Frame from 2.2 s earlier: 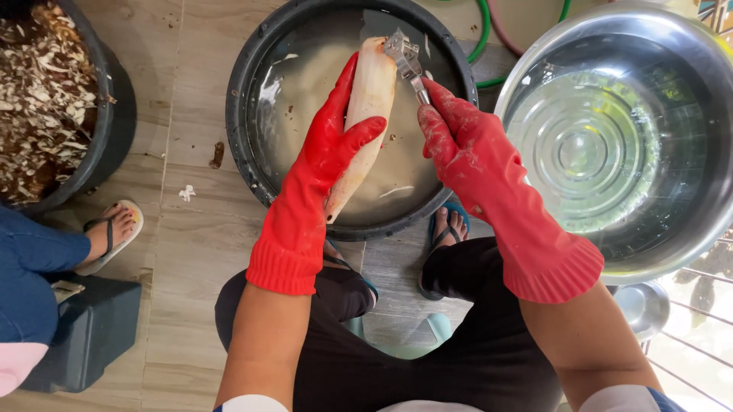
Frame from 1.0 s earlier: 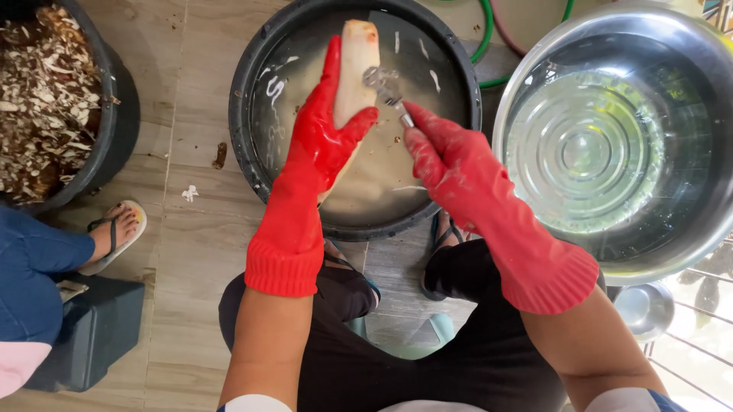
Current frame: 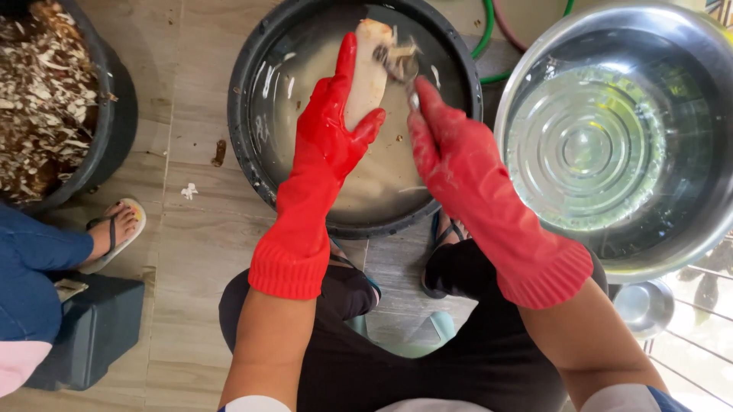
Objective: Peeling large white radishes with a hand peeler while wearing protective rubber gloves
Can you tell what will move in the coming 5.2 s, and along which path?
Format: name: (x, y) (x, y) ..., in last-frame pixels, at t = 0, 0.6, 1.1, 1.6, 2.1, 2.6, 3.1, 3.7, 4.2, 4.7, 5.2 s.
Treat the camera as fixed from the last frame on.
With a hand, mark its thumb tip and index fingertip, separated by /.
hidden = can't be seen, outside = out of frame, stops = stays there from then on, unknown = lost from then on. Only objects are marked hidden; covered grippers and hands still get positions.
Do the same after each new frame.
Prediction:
large white radish: (361, 101) (343, 100) (332, 99) (290, 96) (337, 103) (314, 101) (289, 91) (344, 108) (265, 91) (340, 107) (271, 92)
metal hand peeler: (408, 82) (382, 114) (373, 99) (365, 130) (373, 106) (372, 105) (354, 166) (377, 81) (352, 173) (372, 93) (357, 166)
left hand: (378, 109)/(341, 36) (328, 69)/(306, 33) (307, 65)/(297, 36) (253, 64)/(268, 46) (303, 65)/(305, 46) (279, 62)/(266, 39) (243, 47)/(233, 28) (313, 66)/(311, 45) (215, 52)/(207, 29) (311, 60)/(292, 30) (230, 47)/(216, 27)
right hand: (415, 123)/(418, 83) (393, 128)/(394, 117) (387, 137)/(384, 97) (384, 168)/(374, 129) (391, 144)/(386, 104) (386, 145)/(381, 105) (374, 169)/(382, 158) (388, 118)/(388, 78) (381, 178)/(373, 152) (386, 130)/(384, 89) (378, 187)/(374, 160)

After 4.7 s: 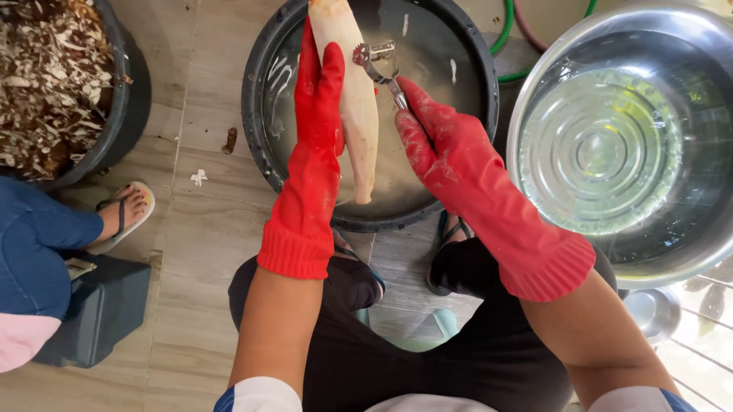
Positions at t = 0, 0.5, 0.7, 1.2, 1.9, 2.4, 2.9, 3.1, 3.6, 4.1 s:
large white radish: (357, 97) (289, 79) (323, 90) (273, 76) (269, 74) (302, 81) (281, 79) (315, 77) (295, 90) (353, 130)
metal hand peeler: (392, 84) (372, 158) (384, 104) (366, 170) (369, 164) (366, 129) (377, 119) (368, 112) (416, 155) (439, 131)
left hand: (331, 48)/(313, 18) (252, 31)/(236, 11) (293, 42)/(274, 19) (228, 32)/(193, 26) (232, 29)/(178, 24) (262, 30)/(225, 8) (231, 35)/(210, 11) (275, 37)/(253, 9) (265, 49)/(238, 38) (362, 122)/(330, 103)
right hand: (405, 122)/(404, 80) (392, 179)/(389, 153) (399, 143)/(395, 103) (389, 185)/(403, 168) (403, 175)/(405, 162) (389, 163)/(380, 125) (403, 153)/(387, 116) (392, 148)/(382, 110) (431, 143)/(423, 147) (457, 155)/(451, 124)

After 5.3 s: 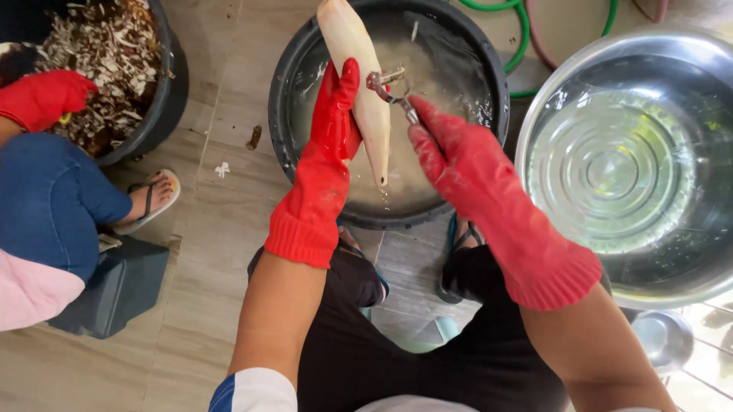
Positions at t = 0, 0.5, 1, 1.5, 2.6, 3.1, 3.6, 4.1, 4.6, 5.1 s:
large white radish: (366, 89) (304, 67) (317, 74) (329, 78) (365, 78) (329, 61) (381, 85) (379, 96) (356, 93) (294, 89)
metal hand peeler: (404, 102) (400, 138) (380, 140) (377, 113) (401, 69) (394, 124) (426, 64) (437, 52) (398, 117) (376, 133)
left hand: (349, 60)/(358, 46) (256, 38)/(282, 22) (274, 35)/(296, 23) (289, 36)/(317, 30) (342, 40)/(361, 34) (302, 25)/(315, 13) (380, 65)/(365, 26) (366, 61)/(365, 31) (329, 32)/(352, 40) (237, 32)/(263, 36)
right hand: (420, 132)/(417, 97) (419, 167)/(408, 136) (402, 170)/(391, 131) (399, 145)/(394, 107) (420, 103)/(413, 70) (425, 136)/(415, 114) (435, 105)/(431, 67) (449, 88)/(440, 56) (416, 149)/(410, 118) (397, 166)/(384, 129)

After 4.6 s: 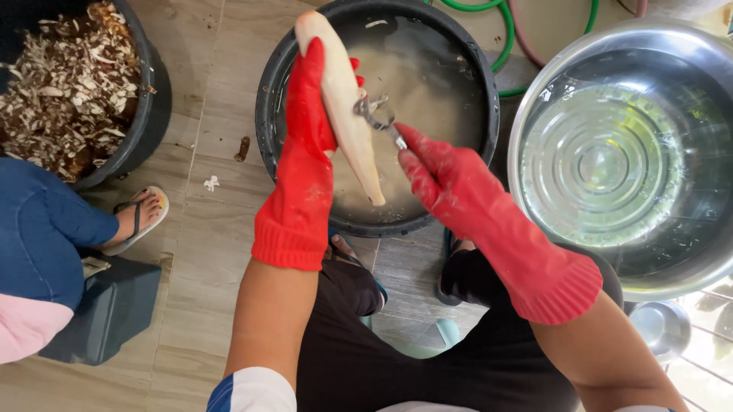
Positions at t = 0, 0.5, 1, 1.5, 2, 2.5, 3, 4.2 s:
large white radish: (345, 105) (280, 102) (251, 91) (258, 90) (259, 88) (294, 103) (358, 123) (265, 94)
metal hand peeler: (389, 128) (367, 145) (381, 168) (391, 168) (381, 150) (373, 127) (397, 83) (395, 150)
left hand: (313, 45)/(337, 50) (216, 48)/(244, 48) (173, 52)/(213, 47) (179, 52)/(186, 64) (177, 58)/(188, 70) (237, 50)/(259, 44) (350, 71)/(350, 47) (201, 49)/(210, 38)
right hand: (409, 161)/(401, 128) (390, 178)/(375, 140) (400, 192)/(388, 157) (401, 187)/(395, 153) (399, 177)/(390, 140) (399, 154)/(385, 134) (413, 114)/(405, 94) (417, 179)/(402, 147)

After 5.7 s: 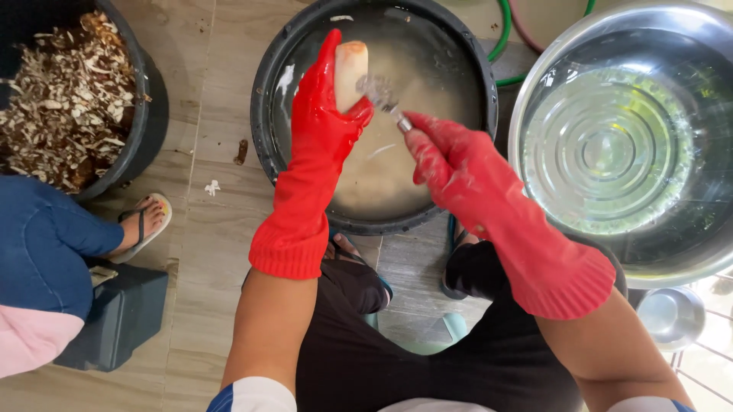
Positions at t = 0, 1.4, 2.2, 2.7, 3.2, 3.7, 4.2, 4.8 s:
large white radish: (349, 89) (321, 126) (350, 133) (355, 133) (354, 136) (342, 132) (341, 127) (322, 126)
metal hand peeler: (392, 109) (406, 93) (418, 79) (406, 92) (406, 83) (394, 98) (379, 112) (360, 119)
left hand: (374, 105)/(340, 35) (371, 111)/(363, 49) (370, 109)/(353, 49) (376, 109)/(363, 51) (374, 113)/(362, 55) (363, 113)/(355, 51) (326, 63)/(336, 39) (277, 55)/(304, 37)
right hand: (422, 124)/(412, 106) (428, 115)/(424, 102) (433, 109)/(425, 85) (425, 120)/(415, 105) (427, 117)/(415, 102) (419, 122)/(407, 102) (403, 131)/(391, 113) (388, 152)/(375, 120)

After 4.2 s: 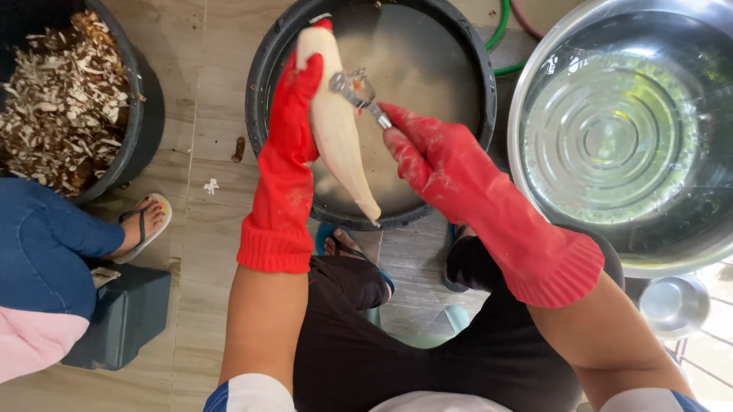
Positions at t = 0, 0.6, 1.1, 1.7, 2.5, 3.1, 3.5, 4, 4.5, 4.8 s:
large white radish: (334, 124) (315, 123) (255, 107) (321, 113) (318, 111) (268, 100) (282, 98) (302, 102) (310, 109) (357, 138)
metal hand peeler: (372, 108) (353, 116) (381, 130) (374, 106) (370, 109) (386, 125) (371, 157) (358, 129) (426, 129) (445, 111)
left hand: (317, 59)/(327, 34) (267, 53)/(294, 33) (166, 53)/(197, 16) (283, 48)/(289, 34) (292, 51)/(273, 25) (228, 48)/(206, 30) (226, 41)/(220, 24) (265, 46)/(235, 27) (277, 57)/(249, 55) (345, 94)/(319, 92)
right hand: (397, 127)/(384, 108) (382, 148)/(369, 116) (398, 162)/(385, 151) (384, 138)/(379, 112) (394, 136)/(383, 116) (402, 149)/(389, 135) (397, 164)/(382, 147) (394, 133)/(382, 122) (440, 144)/(442, 121) (463, 128)/(463, 101)

